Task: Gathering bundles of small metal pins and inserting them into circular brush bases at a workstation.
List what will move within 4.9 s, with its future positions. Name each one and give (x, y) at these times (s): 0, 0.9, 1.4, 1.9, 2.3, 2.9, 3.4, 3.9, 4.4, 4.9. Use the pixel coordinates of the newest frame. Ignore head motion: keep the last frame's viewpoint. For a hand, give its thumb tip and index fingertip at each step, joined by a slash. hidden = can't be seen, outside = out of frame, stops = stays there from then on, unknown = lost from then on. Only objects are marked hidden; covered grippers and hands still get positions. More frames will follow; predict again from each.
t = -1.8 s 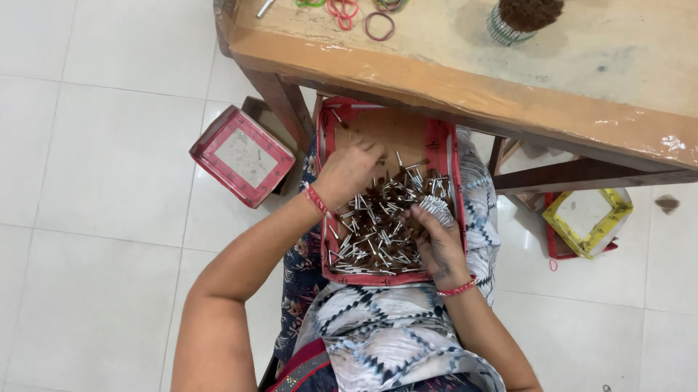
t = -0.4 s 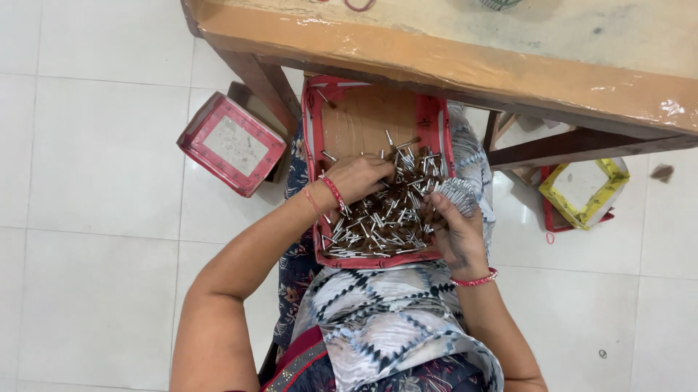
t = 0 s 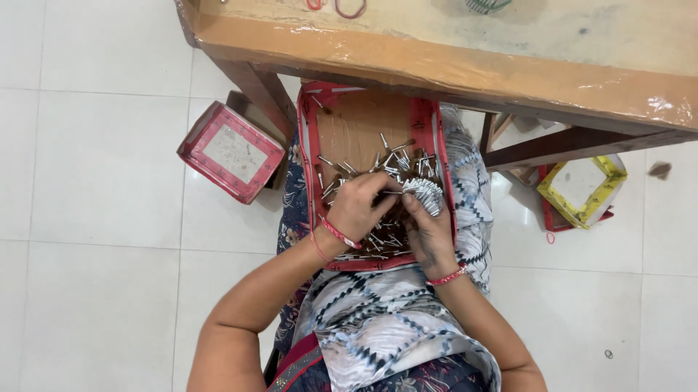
bundle of metal brush pins: (421, 199) (422, 197) (421, 220) (423, 210) (412, 205) (434, 208) (424, 200) (446, 193) (412, 214) (458, 200)
left hand: (395, 198)/(393, 188) (411, 220)/(416, 163) (403, 245)/(437, 203) (349, 170)/(358, 162) (369, 192)/(374, 180) (369, 190)/(365, 181) (380, 205)/(380, 196) (369, 190)/(369, 182) (379, 210)/(382, 196) (383, 201)/(396, 198)
right hand: (409, 198)/(412, 187) (410, 199)/(408, 183) (397, 225)/(398, 198) (410, 214)/(406, 207) (406, 202)/(399, 196) (419, 207)/(420, 198) (412, 198)/(413, 188) (430, 195)/(432, 182) (404, 215)/(399, 205) (446, 204)/(446, 190)

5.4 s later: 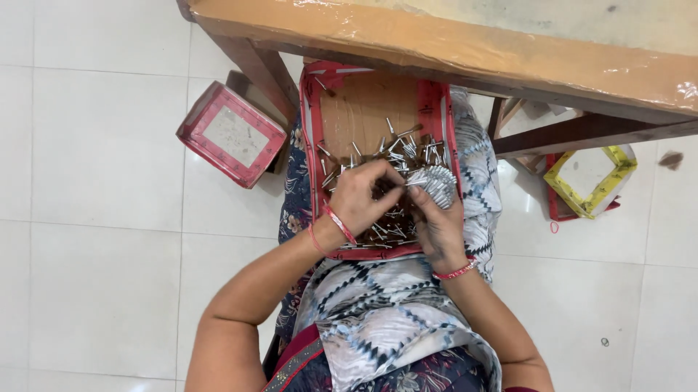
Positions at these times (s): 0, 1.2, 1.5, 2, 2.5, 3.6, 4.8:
bundle of metal brush pins: (432, 188) (436, 207) (437, 197) (422, 195) (427, 196) (426, 197) (436, 181)
left hand: (400, 193)/(395, 183) (379, 186)/(380, 165) (377, 176)/(379, 163) (393, 211)/(406, 196) (412, 230)/(428, 169) (404, 198)/(408, 183) (409, 186)/(409, 168)
right hand: (415, 190)/(423, 174) (421, 218)/(420, 202) (422, 198)/(422, 190) (420, 190)/(410, 190) (414, 198)/(414, 177) (409, 207)/(412, 185) (421, 181)/(424, 165)

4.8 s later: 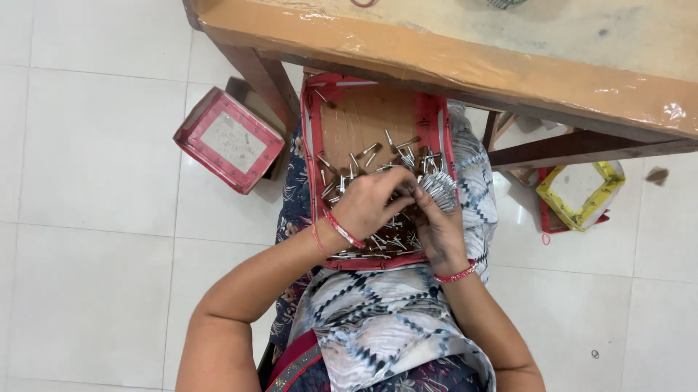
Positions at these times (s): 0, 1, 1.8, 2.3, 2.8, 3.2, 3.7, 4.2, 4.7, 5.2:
bundle of metal brush pins: (435, 193) (442, 193) (436, 192) (432, 198) (426, 208) (429, 223) (446, 201) (466, 176) (453, 185) (457, 186)
left hand: (409, 197)/(410, 180) (401, 171)/(406, 159) (412, 215)/(415, 165) (400, 193)/(405, 176) (410, 239)/(433, 187) (409, 248)/(444, 217) (383, 120)/(385, 103) (408, 154)/(422, 137) (413, 170)/(424, 155) (422, 219)/(419, 188)
right hand: (421, 192)/(424, 176) (431, 196)/(428, 192) (419, 199)/(423, 183) (416, 204)/(421, 184) (409, 214)/(411, 189) (402, 229)/(402, 201) (432, 204)/(436, 188) (454, 177)/(455, 171) (447, 183)/(444, 174) (445, 186)/(441, 177)

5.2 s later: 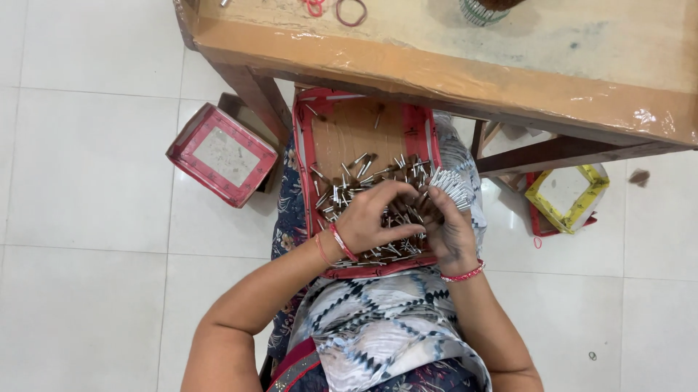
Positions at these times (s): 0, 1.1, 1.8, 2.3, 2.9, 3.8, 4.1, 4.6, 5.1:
bundle of metal brush pins: (447, 192) (420, 201) (426, 196) (442, 202) (423, 199) (413, 218) (417, 245) (434, 217) (422, 215)
left hand: (414, 224)/(410, 194) (369, 170)/(361, 158) (373, 175)/(375, 163) (365, 204)/(370, 195) (393, 218)/(398, 195) (406, 244)/(430, 188) (407, 273)/(427, 237) (363, 201)/(357, 185) (370, 198)/(366, 187)
right hand: (435, 191)/(431, 183) (406, 201)/(411, 188) (410, 195)/(420, 183) (426, 202)/(429, 190) (412, 202)/(410, 195) (399, 227)/(395, 208) (397, 252)/(394, 229) (422, 223)/(422, 208) (407, 219)/(410, 206)

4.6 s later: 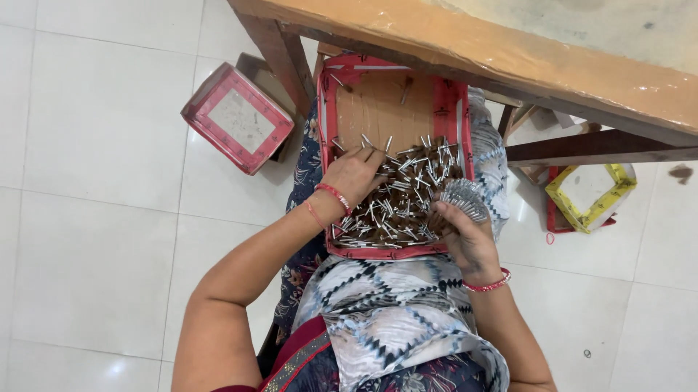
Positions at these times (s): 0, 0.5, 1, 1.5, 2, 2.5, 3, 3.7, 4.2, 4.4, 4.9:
bundle of metal brush pins: (459, 204) (447, 200) (450, 184) (448, 190) (468, 186) (435, 197) (453, 181) (456, 180) (447, 182) (446, 187) (439, 225)
left hand: (385, 180)/(381, 162) (395, 177)/(391, 166) (403, 187)/(409, 177) (433, 218)/(467, 157) (399, 188)/(413, 169) (416, 185)/(421, 163) (413, 185)/(416, 172) (404, 167)/(415, 157) (440, 217)/(462, 144) (430, 211)/(462, 164) (424, 246)/(452, 221)
right hand: (445, 209)/(448, 193) (430, 203)/(434, 190) (434, 186)/(431, 175) (431, 193)/(431, 176) (449, 193)/(455, 178) (429, 196)/(421, 184) (438, 183)/(433, 173) (442, 178)/(441, 169) (433, 186)/(427, 179) (428, 192)/(430, 169) (416, 235)/(412, 207)

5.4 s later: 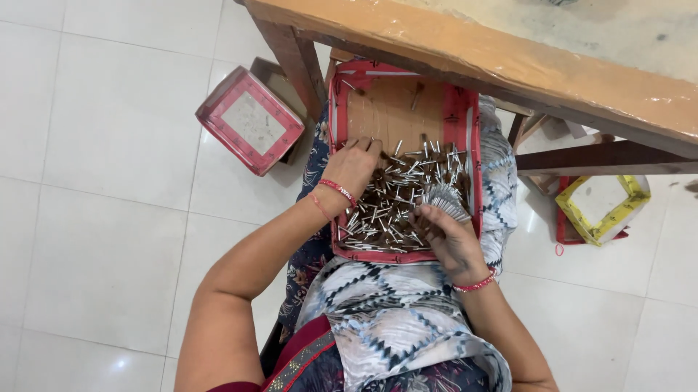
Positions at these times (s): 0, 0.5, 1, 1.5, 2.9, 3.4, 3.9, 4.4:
bundle of metal brush pins: (442, 207) (442, 198) (454, 202) (449, 197) (459, 188) (443, 203) (447, 211) (477, 174)
dark red rubber band: outside outside outside outside outside outside outside (412, 60)
left hand: (369, 161)/(373, 150) (396, 191)/(403, 180) (384, 182)/(384, 172) (425, 210)/(425, 164) (440, 213)/(438, 196) (429, 232)/(475, 171) (430, 234)/(470, 209) outside
right hand: (432, 211)/(426, 206) (433, 200)/(422, 194) (444, 205)/(443, 194) (436, 204)/(435, 195) (450, 198)/(440, 184) (425, 208)/(427, 179) (423, 209)/(429, 178) (444, 184)/(458, 156)

